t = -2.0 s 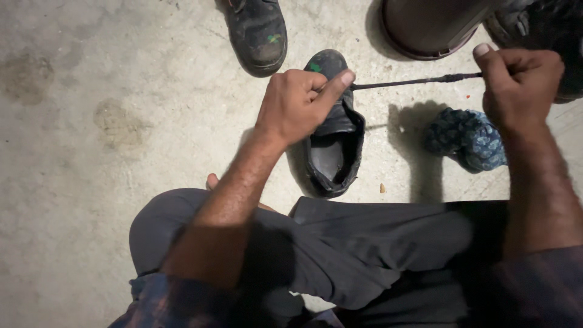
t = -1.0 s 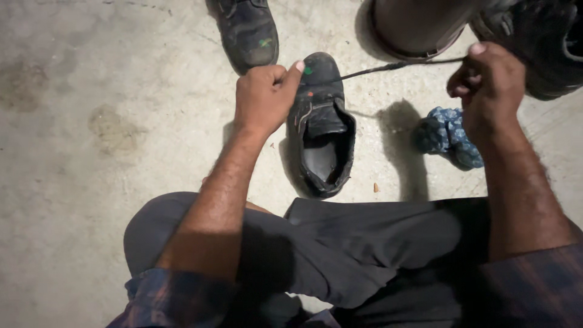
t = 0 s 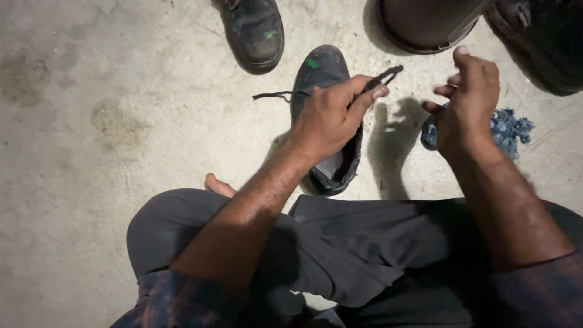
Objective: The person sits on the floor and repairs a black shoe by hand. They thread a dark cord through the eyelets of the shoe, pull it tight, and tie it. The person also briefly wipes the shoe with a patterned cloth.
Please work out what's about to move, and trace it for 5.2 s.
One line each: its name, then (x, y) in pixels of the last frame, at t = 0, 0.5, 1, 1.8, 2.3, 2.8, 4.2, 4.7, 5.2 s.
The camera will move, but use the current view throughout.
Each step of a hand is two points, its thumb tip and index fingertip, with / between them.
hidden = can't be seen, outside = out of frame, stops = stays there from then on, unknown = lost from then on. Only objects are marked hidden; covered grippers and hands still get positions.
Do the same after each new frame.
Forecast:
black shoelace: (373, 83) (382, 97) (390, 89) (411, 78) (385, 73) (367, 90) (352, 99) (362, 93) (364, 73)
left hand: (376, 95)/(379, 91) (386, 111)/(381, 101) (379, 106)/(373, 111) (364, 101)/(357, 107) (371, 69)/(389, 66) (303, 19)/(324, 22) (262, 8)/(283, 22) (331, 53)/(323, 32) (353, 75)/(351, 96)
right hand: (463, 44)/(456, 57) (410, 60)/(392, 70) (443, 48)/(424, 60) (495, 41)/(475, 52) (397, 88)/(388, 98) (387, 97)/(363, 106) (361, 110)/(360, 95) (387, 87)/(379, 85) (418, 61)/(419, 64)

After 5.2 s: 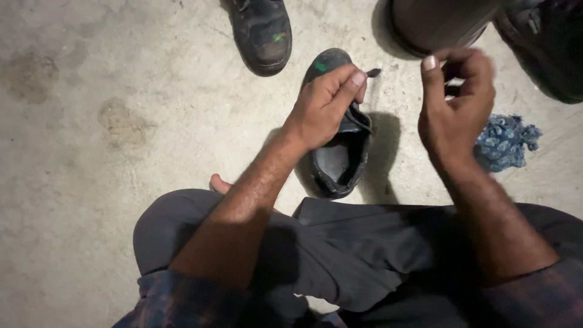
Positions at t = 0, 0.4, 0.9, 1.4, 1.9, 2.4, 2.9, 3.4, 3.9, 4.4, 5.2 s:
black shoelace: (373, 74) (395, 88) (404, 94) (452, 97) (396, 94) (399, 83) (401, 95) (437, 87) (411, 84) (415, 86) (390, 79)
left hand: (361, 76)/(359, 97) (382, 100)/(374, 118) (390, 111)/(379, 135) (412, 138)/(388, 155) (392, 108)/(389, 119) (392, 111)/(381, 122) (396, 112)/(382, 124) (412, 134)/(397, 143) (397, 113)/(385, 128) (388, 121)/(377, 134) (382, 95)/(386, 101)
right hand: (428, 63)/(429, 66) (421, 61)/(395, 73) (432, 60)/(419, 75) (519, 35)/(498, 46) (440, 81)/(404, 101) (415, 85)/(388, 89) (412, 84)/(399, 90) (468, 49)/(454, 60) (444, 61)/(419, 64) (452, 55)/(434, 59) (406, 73)/(387, 74)

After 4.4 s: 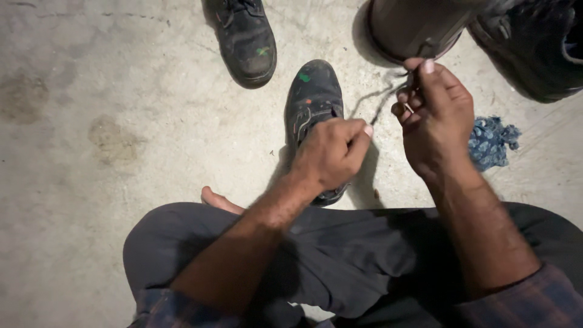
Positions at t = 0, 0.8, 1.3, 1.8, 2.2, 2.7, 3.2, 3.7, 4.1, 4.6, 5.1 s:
black shoelace: (394, 94) (369, 88) (394, 92) (417, 92) (419, 90) (393, 105) (368, 124) (381, 117) (414, 83) (416, 83) (401, 108)
left hand: (371, 128)/(361, 141) (363, 104)/(367, 109) (368, 119)/(356, 140) (363, 126)/(355, 142) (348, 131)/(337, 149) (359, 101)/(348, 69) (366, 115)/(378, 85) (355, 98)/(358, 90) (324, 68)/(324, 61) (323, 68)/(321, 60) (347, 92)/(348, 82)
right hand: (426, 64)/(409, 69) (384, 82)/(367, 83) (426, 61)/(409, 67) (514, 33)/(491, 36) (524, 32)/(503, 35) (404, 71)/(392, 76) (370, 116)/(362, 117) (377, 108)/(370, 102) (442, 95)/(450, 81) (472, 80)/(481, 61) (422, 111)/(430, 67)

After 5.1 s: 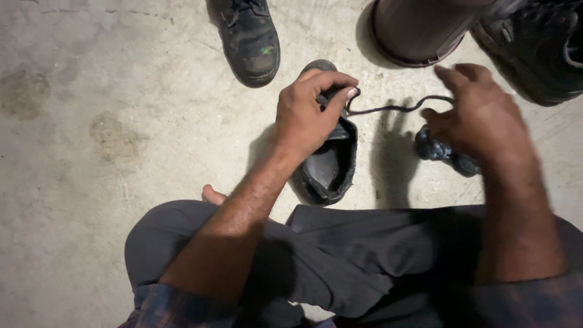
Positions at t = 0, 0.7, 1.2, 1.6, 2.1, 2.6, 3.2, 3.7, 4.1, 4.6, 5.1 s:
black shoelace: (405, 109) (374, 124) (388, 109) (382, 102) (388, 110) (397, 121) (395, 105) (386, 99) (395, 102) (390, 112) (395, 115)
left hand: (352, 93)/(353, 83) (355, 100)/(353, 91) (352, 95)/(348, 94) (350, 82)/(345, 98) (351, 103)/(362, 78) (359, 94)/(360, 85) (349, 81)/(341, 96) (352, 86)/(349, 94) (349, 99)/(327, 107) (336, 123)/(324, 109) (325, 115)/(328, 110)
right hand: (426, 113)/(434, 69) (366, 103)/(362, 82) (370, 95)/(366, 87) (355, 103)/(360, 89) (368, 94)/(371, 84) (369, 93)/(369, 86) (357, 96)/(359, 82) (358, 93)/(358, 87) (371, 84)/(371, 84) (360, 103)/(362, 99) (352, 109)/(352, 107)

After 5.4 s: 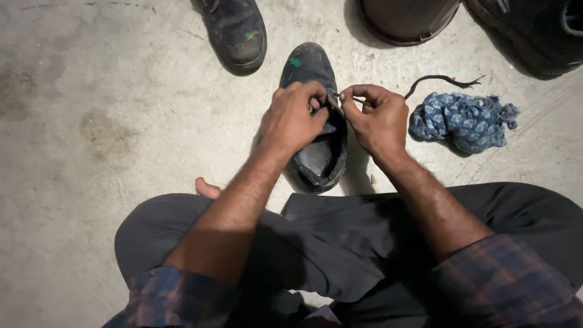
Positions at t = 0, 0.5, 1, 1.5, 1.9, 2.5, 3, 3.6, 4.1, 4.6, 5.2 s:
black shoelace: (396, 100) (396, 101) (397, 102) (395, 102) (394, 101) (393, 101) (391, 102) (392, 102) (390, 109) (388, 116) (387, 118)
left hand: (321, 108)/(321, 99) (329, 94)/(319, 99) (325, 100)/(319, 97) (326, 100)/(319, 98) (327, 99)/(320, 97) (328, 101)/(321, 98) (328, 99)/(322, 98) (321, 102)/(320, 94) (326, 101)/(322, 95) (330, 102)/(328, 96) (330, 98)/(327, 94)

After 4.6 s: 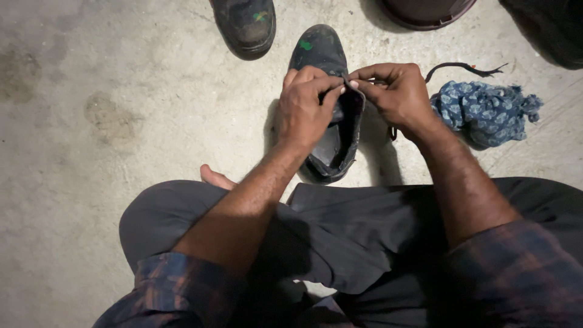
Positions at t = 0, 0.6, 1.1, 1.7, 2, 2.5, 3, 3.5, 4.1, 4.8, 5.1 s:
black shoelace: (401, 105) (399, 107) (396, 106) (395, 109) (393, 109) (392, 109) (395, 111) (394, 112) (389, 115) (388, 118) (388, 120)
right hand: (352, 85)/(349, 79) (356, 79)/(349, 79) (358, 73)/(349, 80) (367, 80)/(348, 80) (363, 83)/(353, 76) (351, 84)/(349, 86) (352, 80)/(350, 81) (354, 81)/(350, 81) (356, 76)/(349, 78) (357, 78)/(352, 77) (355, 82)/(350, 81)

